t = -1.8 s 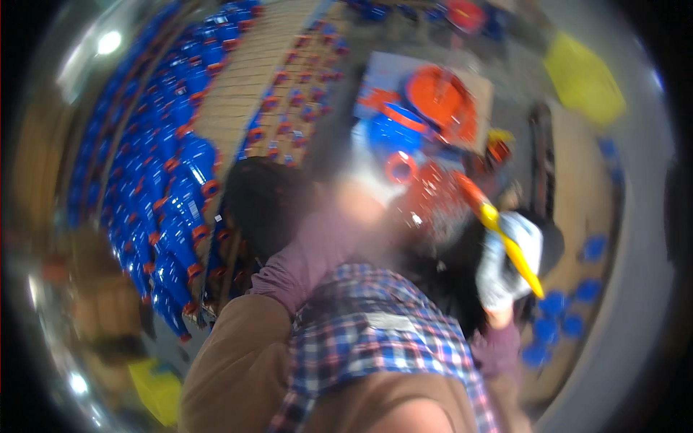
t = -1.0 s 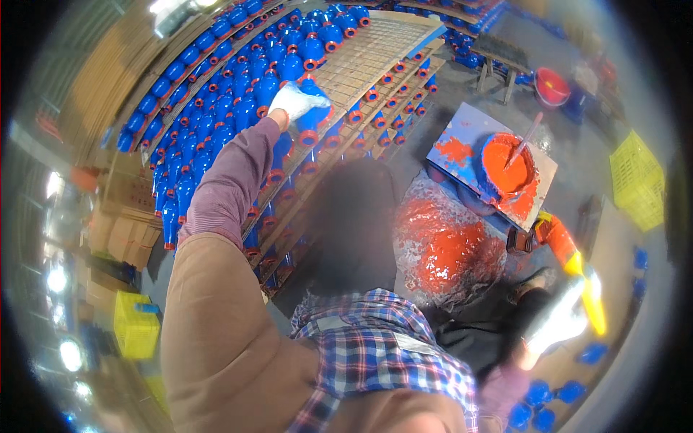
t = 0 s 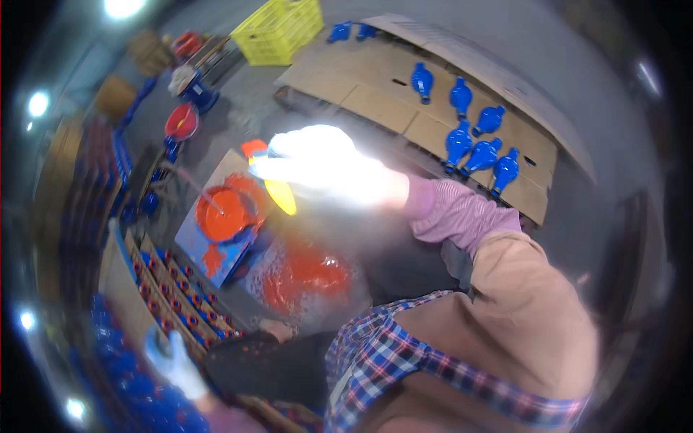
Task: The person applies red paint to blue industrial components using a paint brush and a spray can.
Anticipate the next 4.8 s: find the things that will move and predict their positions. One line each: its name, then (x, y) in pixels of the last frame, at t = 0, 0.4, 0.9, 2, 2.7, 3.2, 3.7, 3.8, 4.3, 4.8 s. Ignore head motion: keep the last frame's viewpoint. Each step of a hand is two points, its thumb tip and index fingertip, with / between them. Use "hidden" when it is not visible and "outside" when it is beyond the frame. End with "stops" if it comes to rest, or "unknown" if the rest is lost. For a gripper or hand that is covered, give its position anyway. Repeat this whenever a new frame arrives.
yellow-handled paint brush: (271, 179) (410, 95) hidden (328, 91) (231, 189) (265, 182) (244, 193) (243, 194) (281, 195) (261, 224)
blue valve housing: (422, 81) (422, 81) hidden (334, 148) (247, 304) (235, 310) (240, 311) (240, 310) (254, 300) (290, 294)
left hand: (171, 337)/(153, 332) (200, 340)/(181, 338) (205, 366)/(194, 371) (208, 326)/(198, 320) (207, 305)/(248, 260) (209, 315)/(233, 283) (219, 331)/(231, 304) (221, 333)/(229, 304) (294, 307)/(240, 291) (308, 315)/(314, 304)
right hand: (287, 177)/(260, 174) (416, 112)/(401, 100) (436, 101)/(436, 105) (350, 128)/(342, 112) (222, 186)/(224, 192) (263, 173)/(265, 177) (238, 207)/(245, 195) (236, 207)/(244, 195) (279, 179)/(283, 192) (250, 223)/(256, 216)

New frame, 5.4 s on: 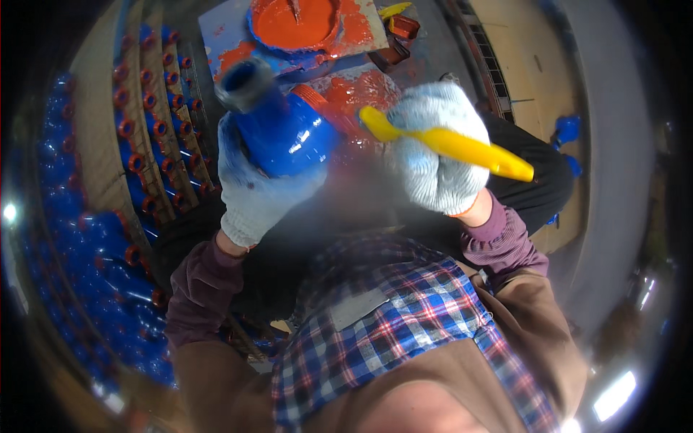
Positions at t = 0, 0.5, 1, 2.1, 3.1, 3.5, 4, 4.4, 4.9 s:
yellow-handled paint brush: (417, 135) (397, 162) (369, 33) (418, 88) (443, 52) (364, 50) (368, 74) (406, 98) (395, 94)
blue valve housing: (284, 130) (276, 123) (317, 142) (309, 179) (303, 143) (325, 151) (316, 156) (312, 179) (303, 172)
left hand: (314, 160)/(262, 106) (214, 105)/(275, 82) (321, 166)/(306, 113) (261, 165)/(274, 152) (273, 130)/(269, 100) (330, 176)/(318, 122) (328, 176)/(309, 127) (266, 150)/(300, 141) (282, 154)/(346, 141)
right hand: (384, 144)/(383, 120) (397, 182)/(386, 162) (362, 11)/(376, 12) (424, 100)/(421, 74) (469, 49)/(452, 35) (355, 35)/(365, 40) (358, 84)/(367, 69) (415, 106)/(409, 87) (403, 106)/(402, 86)

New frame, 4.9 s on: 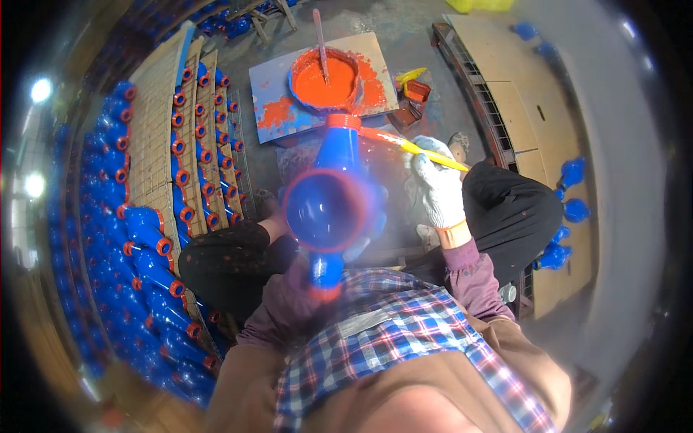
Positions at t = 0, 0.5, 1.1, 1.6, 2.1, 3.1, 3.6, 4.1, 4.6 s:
yellow-handled paint brush: (412, 148) (445, 157) (411, 128) (399, 171) (411, 153) (424, 131) (426, 122) (419, 97) (565, 143)
blue valve housing: (330, 206) (333, 209) (316, 187) (331, 191) (339, 195) (203, 146) (143, 180) (148, 188) hidden
left hand: (315, 188)/(369, 184) (328, 245)/(325, 174) (323, 202)/(342, 166) (342, 212)/(336, 169) (308, 167)/(356, 168) (183, 144)/(197, 132) (154, 167)/(125, 175) (153, 171)/(130, 181) (245, 134)/(231, 114)
right hand: (417, 158)/(418, 141) (449, 171)/(454, 153) (409, 116)/(414, 116) (389, 176)/(391, 162) (410, 159)/(411, 142) (430, 139)/(427, 124) (436, 133)/(433, 115) (428, 109)/(423, 87) (561, 163)/(553, 144)

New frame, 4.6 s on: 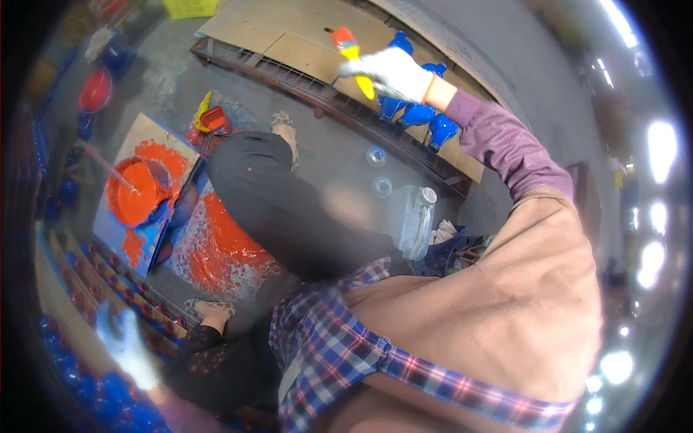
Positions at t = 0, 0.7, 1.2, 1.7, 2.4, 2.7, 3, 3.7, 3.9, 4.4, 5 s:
yellow-handled paint brush: (354, 62) (358, 111) (371, 66) (23, 211) (172, 162) (160, 164) (151, 174) (163, 161) (153, 174) (185, 147) (167, 154)
blue valve housing: (392, 104) (391, 96) (344, 114) (122, 336) (151, 313) (156, 320) (160, 319) (170, 318) (171, 320) (189, 308) (123, 310)
left hand: (124, 314)/(105, 307) (155, 322)/(136, 312) (154, 298)/(138, 285) (110, 246)/(162, 206) (129, 330)/(141, 283) (129, 335)/(145, 292) (136, 333)/(144, 298) (162, 320)/(163, 301) (165, 321)/(164, 298) (181, 310)/(181, 294) (111, 285)/(116, 268)
right hand: (367, 81)/(342, 75) (361, 125)/(370, 122) (357, 104)/(361, 86) (84, 266)/(42, 188) (173, 125)/(169, 147) (155, 165)/(157, 156) (145, 180)/(149, 167) (155, 145)/(167, 149) (142, 174)/(154, 160) (177, 140)/(185, 145) (152, 154)/(160, 156)

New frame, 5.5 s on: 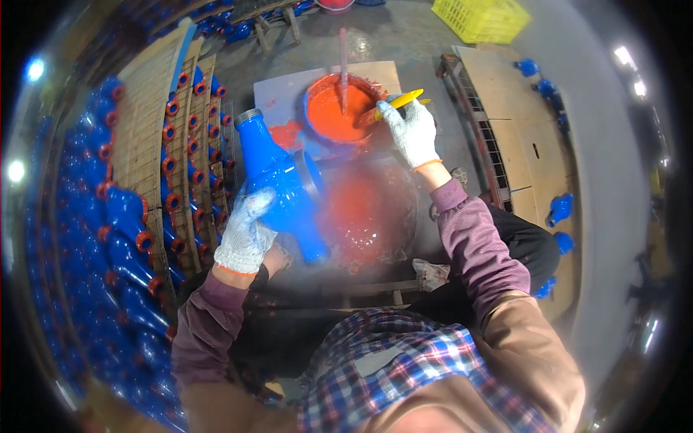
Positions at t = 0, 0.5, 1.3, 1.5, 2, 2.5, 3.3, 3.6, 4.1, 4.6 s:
yellow-handled paint brush: (388, 108) (387, 117) (368, 163) (368, 164) (430, 205) (401, 238) (446, 130) (418, 126) (383, 154) (419, 186)
blue valve housing: (281, 189) (274, 184) (346, 256) (345, 252) (335, 230) (316, 202) (336, 206) (341, 217) (331, 230) (336, 235)
left hand: (256, 192)/(272, 172) (276, 198)/(268, 166) (341, 274)/(365, 276) (339, 272)/(365, 274) (343, 244)/(332, 203) (276, 171)/(307, 164) (333, 209)/(335, 178) (346, 236)/(335, 187) (332, 245)/(342, 200) (353, 253)/(332, 214)
right hand: (380, 105)/(390, 101) (378, 115)/(390, 113) (360, 146)/(367, 158) (365, 150)/(363, 154) (406, 212)/(406, 195) (394, 252)/(390, 235) (459, 117)/(446, 118) (420, 95)/(420, 105) (371, 144)/(384, 140) (410, 188)/(409, 173)

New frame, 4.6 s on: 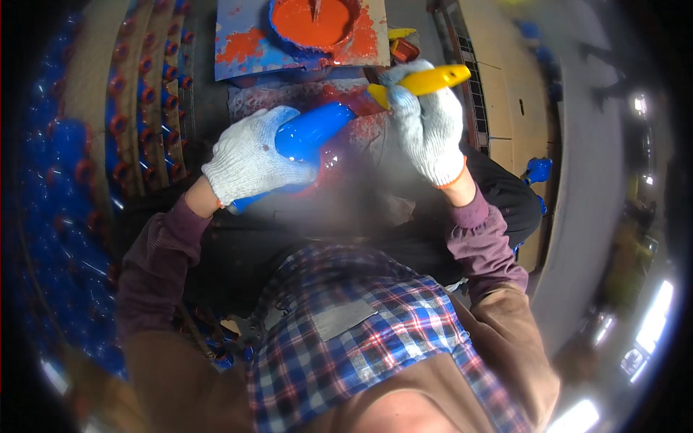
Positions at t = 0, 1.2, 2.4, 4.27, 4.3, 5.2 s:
yellow-handled paint brush: (398, 91) (410, 95) (381, 68) (461, 128) (465, 129) (433, 108)
blue valve housing: (292, 146) (282, 118) (314, 130) (315, 148) (317, 149) (308, 133)
left hand: (310, 168)/(289, 122) (228, 110)/(276, 86) (311, 153)/(343, 111) (311, 194)/(309, 98) (312, 191)/(311, 103) (297, 157)/(328, 113)
right hand: (387, 92)/(387, 75) (416, 105)/(417, 88) (375, 53)/(383, 62) (465, 144)/(467, 124) (467, 145)/(472, 124) (432, 106)/(429, 94)

